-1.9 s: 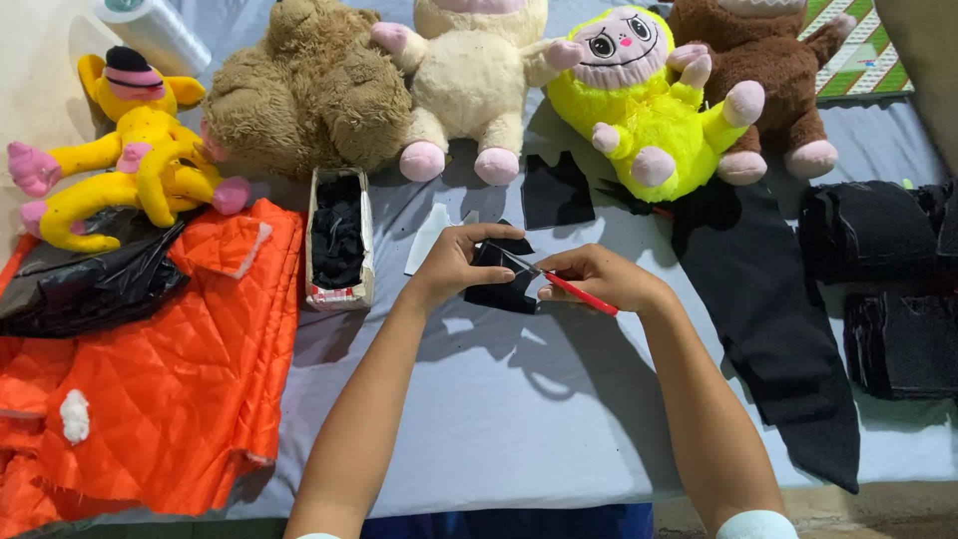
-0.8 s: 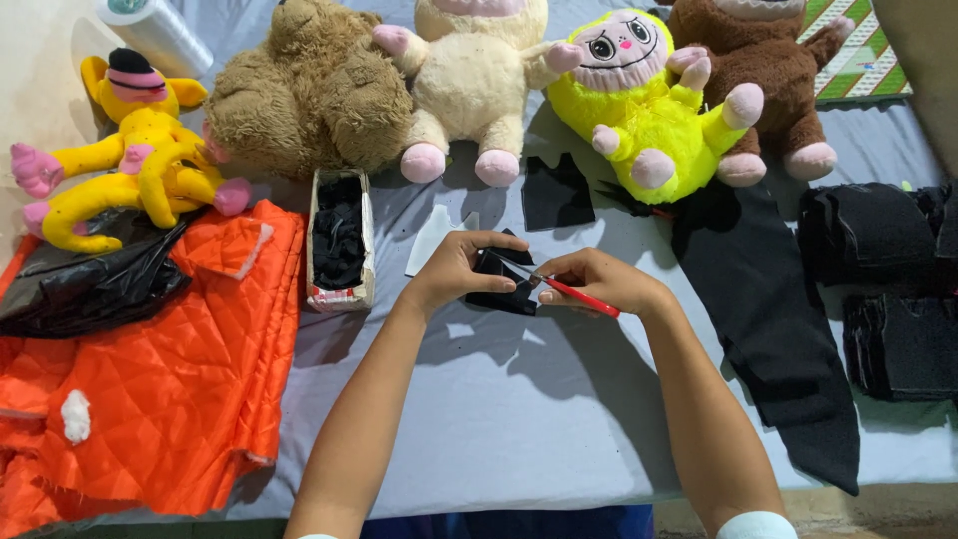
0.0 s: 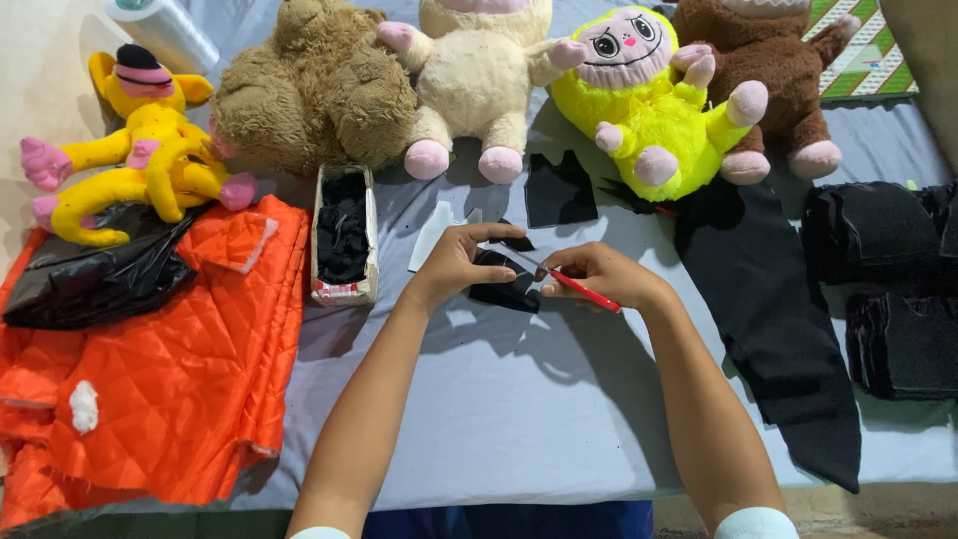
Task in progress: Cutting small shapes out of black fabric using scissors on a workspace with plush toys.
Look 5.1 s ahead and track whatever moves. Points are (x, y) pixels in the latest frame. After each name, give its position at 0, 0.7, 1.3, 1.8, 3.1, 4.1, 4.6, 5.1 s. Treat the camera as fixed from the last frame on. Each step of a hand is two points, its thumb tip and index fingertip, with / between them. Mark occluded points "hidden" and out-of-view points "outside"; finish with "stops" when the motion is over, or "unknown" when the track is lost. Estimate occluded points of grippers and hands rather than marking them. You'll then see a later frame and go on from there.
red-handled scissors: (557, 277) (574, 253) (557, 236) (557, 235) (607, 208) (566, 225) (581, 220) (571, 225)
black fabric piece with chalk marks: (504, 283) (510, 280) (518, 290) (514, 288) (499, 244) (495, 227) (518, 254) (534, 266)
left hand: (513, 277)/(520, 230) (518, 261)/(511, 217) (519, 241)/(523, 221) (518, 247)/(515, 220) (463, 219)/(479, 222) (467, 214)/(483, 206) (509, 244)/(482, 173) (530, 276)/(547, 262)
right hand: (544, 294)/(538, 283) (551, 249)/(545, 243) (525, 246)/(541, 215) (528, 252)/(535, 218) (575, 209)/(589, 193) (543, 227)/(545, 205) (552, 230)/(566, 204) (543, 244)/(550, 213)

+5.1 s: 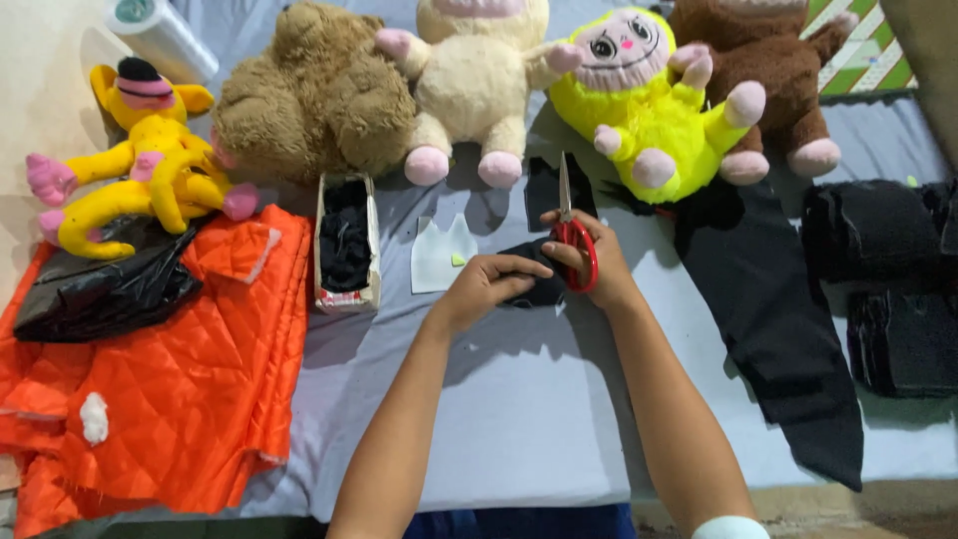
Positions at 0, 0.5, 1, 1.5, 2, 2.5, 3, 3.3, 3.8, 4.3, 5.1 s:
red-handled scissors: (569, 231) (550, 252) (517, 283) (522, 278) stops
black fabric piece with chalk marks: (533, 273) (492, 237) (459, 220) (465, 221) (464, 223) (458, 220) (455, 218) (456, 218) (453, 218) (455, 216) (473, 228)
left hand: (529, 282)/(546, 269) (494, 236)/(478, 205) (482, 235)/(443, 193) (487, 237)/(449, 187) (488, 241)/(450, 191) (482, 242)/(441, 190) (478, 238)/(436, 187) (479, 235)/(435, 186) (477, 234)/(432, 186) (476, 235)/(431, 183) (500, 250)/(457, 194)
right hand: (541, 250)/(547, 219) (533, 260)/(531, 245) (507, 292)/(498, 296) (507, 285)/(501, 286) (507, 285)/(505, 287) (506, 290)/(504, 288) (507, 291)/(503, 286) (505, 292)/(501, 285) (500, 290)/(497, 283) (505, 285)/(497, 293) (503, 279)/(499, 277)

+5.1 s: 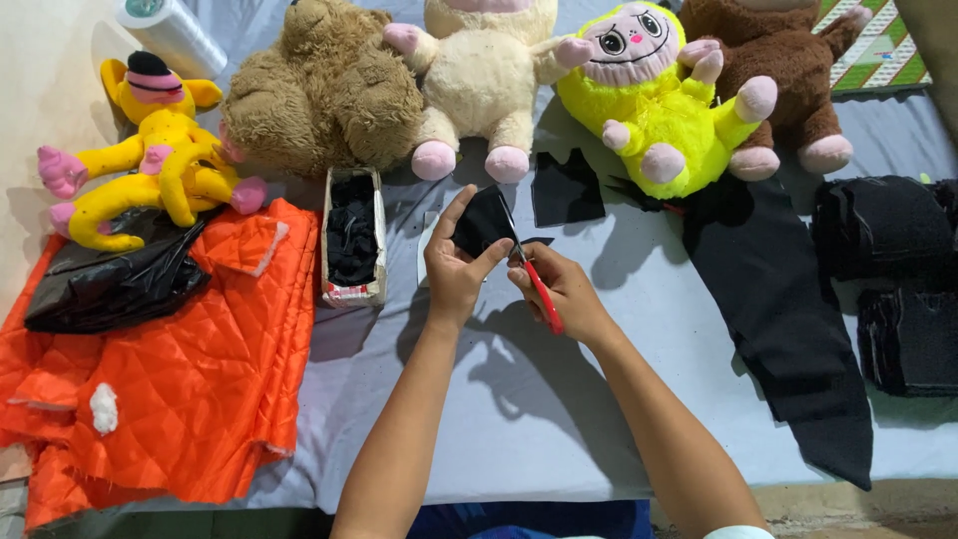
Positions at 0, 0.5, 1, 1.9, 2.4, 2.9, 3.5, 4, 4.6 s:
red-handled scissors: (528, 268) (525, 267) (550, 251) (619, 218) (621, 214) (617, 214) (619, 219) (578, 245) (570, 242)
black fabric piece with chalk marks: (482, 222) (483, 222) (484, 222) (576, 233) (577, 232) (576, 233) (578, 236) (560, 300) (533, 280)
left hand: (508, 244)/(466, 188) (506, 240)/(463, 189) (504, 243)/(462, 191) (504, 244)/(505, 236) (422, 209)/(422, 207) (358, 215)/(333, 194) (520, 258)/(519, 255) (551, 281)/(558, 271) (524, 260)/(528, 262)
right hand: (511, 274)/(507, 271) (505, 272)/(499, 269) (532, 251)/(526, 250) (600, 224)/(613, 202) (601, 222)/(612, 199) (597, 221)/(609, 199) (598, 223)/(614, 202) (567, 277)/(553, 241) (547, 271)/(545, 240)

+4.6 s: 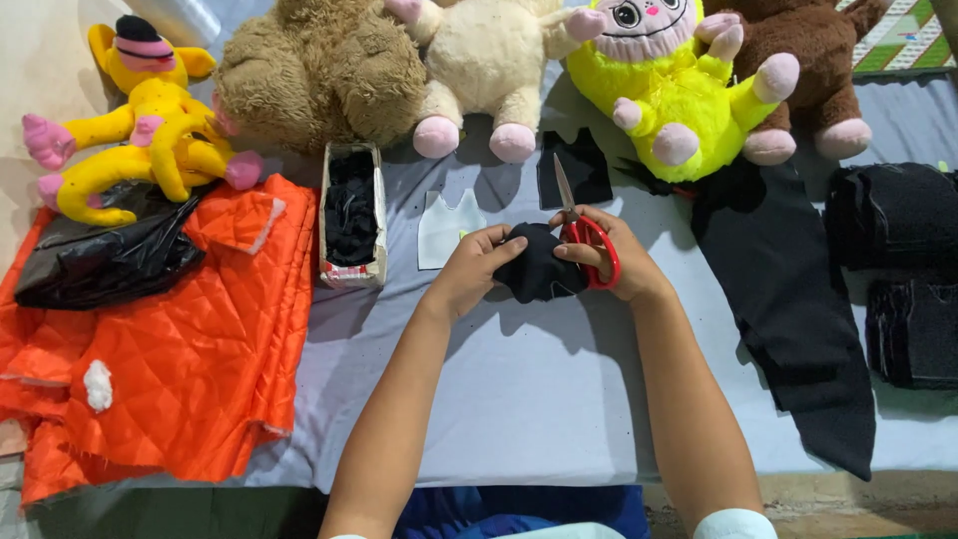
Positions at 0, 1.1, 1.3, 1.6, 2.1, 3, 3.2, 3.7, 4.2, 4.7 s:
red-handled scissors: (576, 225) (576, 217) (589, 208) (585, 205) (591, 208) (549, 244) (541, 252) stops
black fabric piece with chalk marks: (537, 264) (539, 247) (546, 240) (542, 236) (542, 246) (484, 181) (474, 175) (468, 170) (488, 177) (485, 176)
left hand: (529, 243)/(533, 245) (523, 232)/(538, 219) (525, 239)/(539, 219) (527, 233)/(534, 204) (528, 232)/(544, 212) (489, 199)/(467, 157) (486, 206)/(459, 160) (487, 201)/(455, 150) (508, 210)/(477, 155) (507, 209)/(475, 153)
right hand: (553, 254)/(551, 222) (550, 237)/(560, 208) (555, 220)/(571, 196) (554, 219)/(567, 193) (557, 223)/(572, 197) (548, 234)/(523, 249) (543, 247)/(510, 259) (526, 261)/(504, 267) (523, 259)/(507, 256) (519, 262)/(507, 251)

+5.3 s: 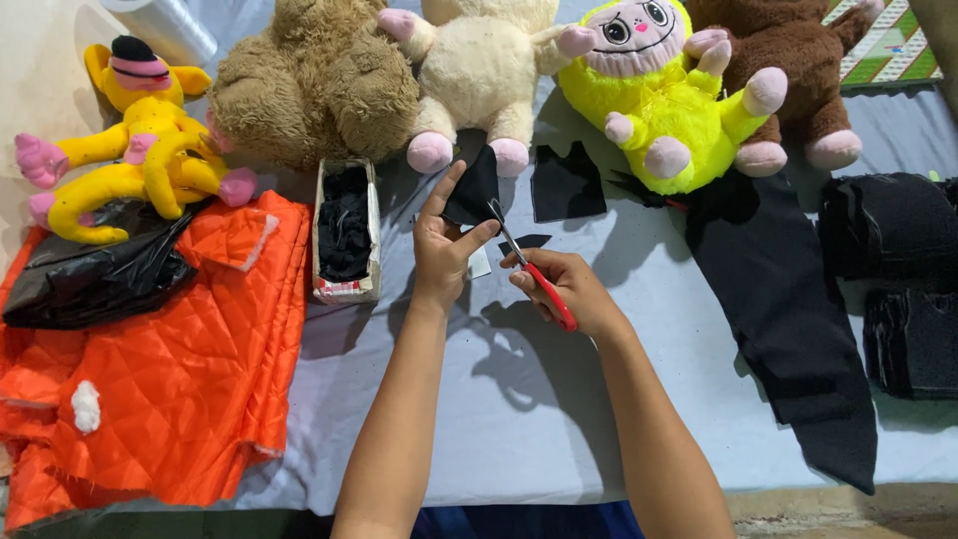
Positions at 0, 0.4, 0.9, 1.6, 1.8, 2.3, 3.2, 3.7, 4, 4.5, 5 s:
red-handled scissors: (528, 266) (528, 267) (530, 264) (530, 258) (528, 257) (527, 256) (528, 254) (526, 254) (528, 255) (539, 247) (538, 269)
black fabric piece with chalk marks: (474, 189) (475, 189) (491, 197) (492, 196) (490, 197) (490, 194) (495, 194) (496, 194) (497, 193) (496, 185) (489, 249)
left hand: (497, 224)/(462, 171) (497, 224)/(459, 168) (513, 241)/(479, 175) (516, 240)/(478, 177) (515, 239)/(475, 177) (514, 235)/(472, 177) (519, 234)/(468, 177) (516, 232)/(467, 179) (518, 231)/(464, 178) (515, 221)/(457, 169) (507, 233)/(496, 221)
right hand: (512, 279)/(502, 268) (511, 279)/(503, 270) (518, 268)/(505, 270) (515, 264)/(505, 266) (512, 261)/(503, 262) (512, 258)/(504, 259) (511, 254)/(501, 260) (509, 253)/(499, 259) (510, 252)/(500, 258) (524, 246)/(514, 243) (518, 282)/(516, 263)

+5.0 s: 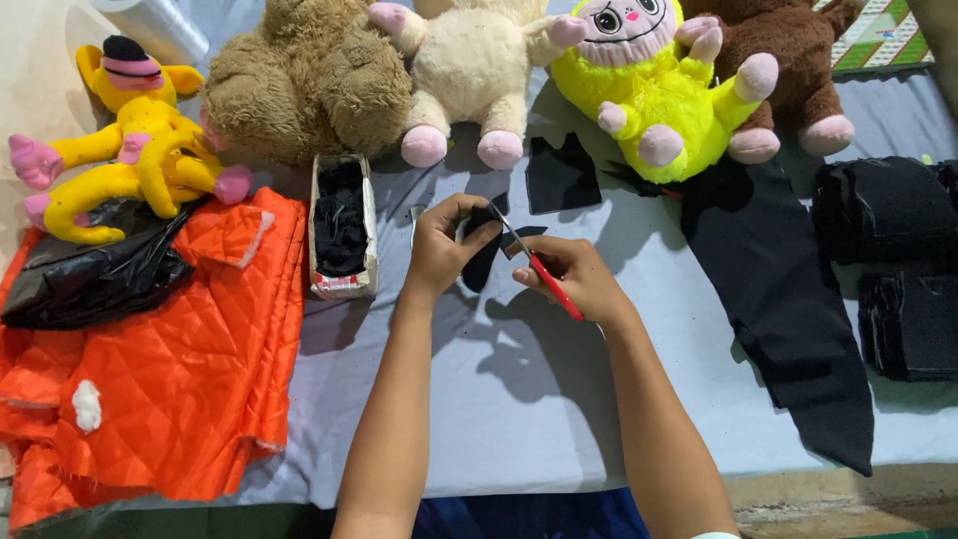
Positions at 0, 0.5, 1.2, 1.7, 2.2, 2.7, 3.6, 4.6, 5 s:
red-handled scissors: (533, 260) (531, 256) (529, 259) (524, 258) (523, 257) (526, 256) (569, 226) (540, 233) (555, 226)
black fabric piece with chalk marks: (484, 243) (488, 235) (488, 239) (485, 239) (485, 237) (482, 238) (501, 251) (506, 248) (506, 239)
left hand: (501, 226)/(490, 214) (488, 203)/(489, 209) (497, 210)/(491, 214) (490, 209)/(487, 210) (488, 208)/(486, 208) (484, 206)/(484, 206) (502, 217)/(509, 212) (510, 223)/(504, 202) (499, 219)/(495, 198)
right hand: (513, 274)/(511, 255) (513, 268)/(505, 261) (509, 266)/(503, 261) (506, 265)/(500, 265) (504, 262)/(498, 263) (506, 261)/(502, 261) (542, 222)/(546, 212) (516, 248)/(524, 217) (525, 243)/(538, 212)

